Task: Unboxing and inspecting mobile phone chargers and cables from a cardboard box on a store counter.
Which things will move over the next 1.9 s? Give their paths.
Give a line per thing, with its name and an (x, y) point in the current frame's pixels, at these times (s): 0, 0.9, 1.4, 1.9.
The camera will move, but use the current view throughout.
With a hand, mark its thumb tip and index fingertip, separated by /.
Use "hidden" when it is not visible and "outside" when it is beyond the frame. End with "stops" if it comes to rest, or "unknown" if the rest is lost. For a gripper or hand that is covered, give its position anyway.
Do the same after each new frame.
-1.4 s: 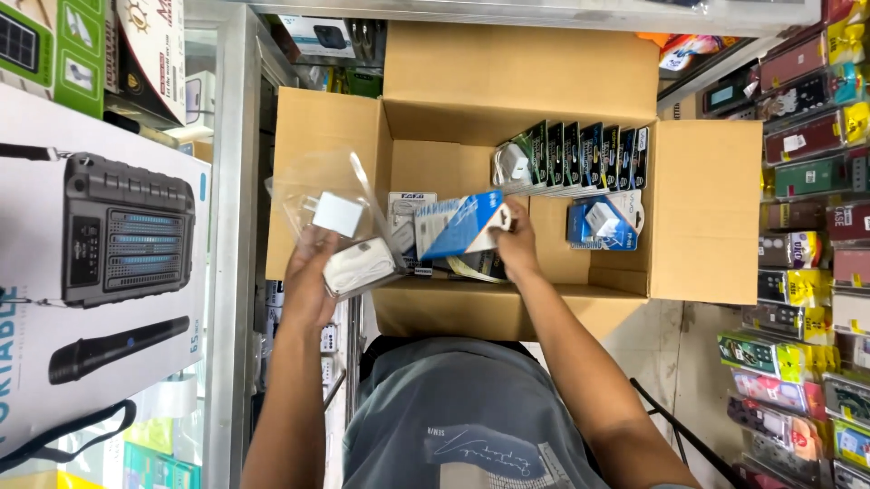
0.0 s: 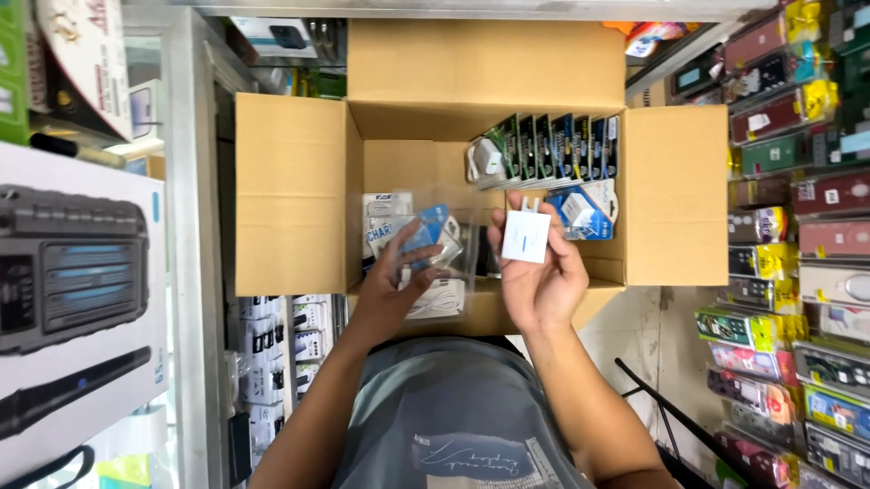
white charger plug: (525, 235) (554, 283) (546, 306) (582, 347)
right hand: (553, 233)/(547, 210) (589, 278)/(562, 254) (579, 314)/(566, 271) (607, 362)/(599, 313)

